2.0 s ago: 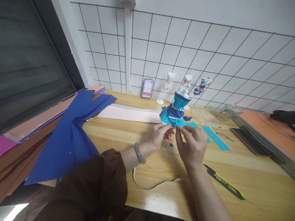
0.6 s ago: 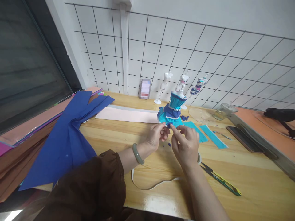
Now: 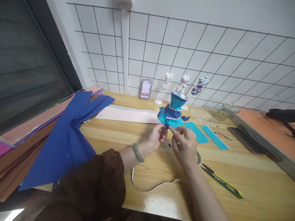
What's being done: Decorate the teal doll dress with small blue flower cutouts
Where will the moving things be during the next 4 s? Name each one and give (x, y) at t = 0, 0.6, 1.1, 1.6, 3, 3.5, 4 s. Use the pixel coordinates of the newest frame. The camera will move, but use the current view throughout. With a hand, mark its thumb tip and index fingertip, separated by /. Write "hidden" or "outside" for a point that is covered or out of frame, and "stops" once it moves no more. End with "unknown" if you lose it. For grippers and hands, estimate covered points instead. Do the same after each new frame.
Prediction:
right hand: (176, 136)/(168, 127) (176, 136)/(168, 127) (175, 137)/(168, 128) (171, 126)/(167, 122) (184, 132)/(183, 129) (180, 134)/(178, 132) (198, 105)/(198, 96)

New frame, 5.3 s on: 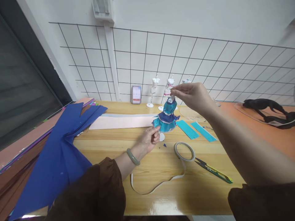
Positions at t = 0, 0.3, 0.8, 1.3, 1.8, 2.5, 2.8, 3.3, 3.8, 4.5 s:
left hand: (160, 127)/(155, 134) (157, 125)/(154, 134) (157, 126)/(153, 134) (145, 121)/(151, 132) (180, 156)/(177, 164) (187, 174)/(193, 168) (187, 170)/(193, 169) (187, 170)/(192, 174) (187, 170)/(191, 171) (190, 170)/(191, 165)
right hand: (173, 91)/(171, 94) (172, 91)/(169, 93) (183, 93)/(181, 87) (204, 167)/(199, 163) (195, 181)/(191, 175) (194, 177)/(190, 177) (195, 176)/(192, 176) (197, 176)/(193, 177) (199, 176)/(193, 169) (212, 177)/(206, 172)

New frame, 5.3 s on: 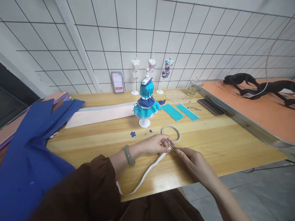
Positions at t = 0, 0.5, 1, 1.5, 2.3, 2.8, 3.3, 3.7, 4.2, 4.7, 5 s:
yellow-green handled snips: (178, 150) (178, 150) (182, 153) (177, 155) (192, 150) (196, 153) (200, 155) stops
left hand: (172, 152)/(175, 147) (173, 153)/(175, 147) (174, 153)/(175, 140) (172, 147)/(172, 135) (171, 147)/(172, 133) (173, 153)/(179, 143) (169, 138)/(172, 133) (166, 138)/(171, 133) (166, 134)/(169, 132) (147, 122)/(146, 122) (147, 120)/(147, 122)
right hand: (177, 151)/(172, 150) (177, 151)/(172, 150) (179, 155)/(176, 149) (176, 160)/(175, 151) (194, 154)/(188, 147) (183, 147)/(178, 141) (181, 141)/(176, 137) (173, 135)/(170, 135) (172, 134)/(170, 137) (162, 127)/(161, 128) (158, 124)/(157, 125)

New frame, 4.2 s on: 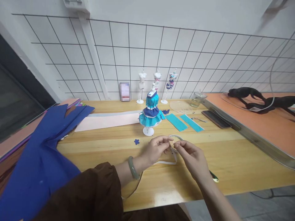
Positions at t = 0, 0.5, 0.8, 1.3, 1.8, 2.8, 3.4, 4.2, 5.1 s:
left hand: (169, 144)/(173, 141) (151, 130)/(150, 130) (151, 128)/(152, 130) (150, 125)/(150, 130) stops
right hand: (175, 144)/(174, 147) (166, 137)/(165, 137) (162, 133)/(161, 134) (155, 127)/(152, 128) (153, 125)/(152, 126) (153, 124)/(152, 126) (151, 123)/(153, 129) (153, 123)/(156, 132) (159, 120)/(155, 129)

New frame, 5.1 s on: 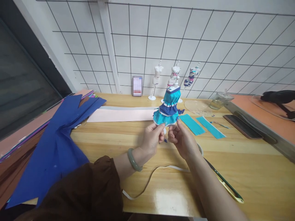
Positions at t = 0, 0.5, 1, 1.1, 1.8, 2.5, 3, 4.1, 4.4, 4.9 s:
left hand: (166, 124)/(163, 132) (164, 124)/(162, 131) (164, 123)/(161, 131) (164, 123)/(161, 133) (163, 124)/(160, 132) (156, 118)/(155, 124) (155, 117)/(152, 123) (149, 126)/(149, 130) (148, 137)/(144, 142) (149, 142)/(147, 144)
right hand: (177, 120)/(170, 130) (172, 125)/(167, 129) (172, 125)/(167, 130) (171, 125)/(168, 130) (166, 123)/(172, 130) (162, 136)/(161, 139) (149, 142)/(149, 144) (152, 143)/(152, 145) (153, 141)/(153, 144) (154, 139)/(155, 143)

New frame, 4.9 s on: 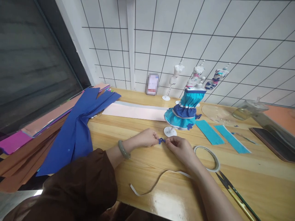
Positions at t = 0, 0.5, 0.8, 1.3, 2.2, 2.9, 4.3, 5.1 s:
small blue flower cutout: (161, 141) (164, 144) (163, 146) (163, 146) (163, 144) (164, 145) (172, 128) (172, 126)
small blue flower cutout: (160, 141) (159, 134) (160, 132) (157, 140) (156, 143) (161, 142) (163, 147) (163, 147)
left hand: (159, 143)/(158, 145) (158, 136)/(157, 136) (159, 134)/(159, 135) (158, 141)/(153, 142) (158, 142)/(154, 144) (163, 141)/(160, 142) (169, 121)/(166, 130) (170, 123)/(166, 131)
right hand: (166, 141)/(165, 145) (167, 146)/(167, 149) (166, 148)/(163, 150) (166, 149)/(165, 151) (166, 146)/(165, 153) (166, 140)/(165, 145) (174, 131)/(174, 130) (175, 128)/(175, 127)

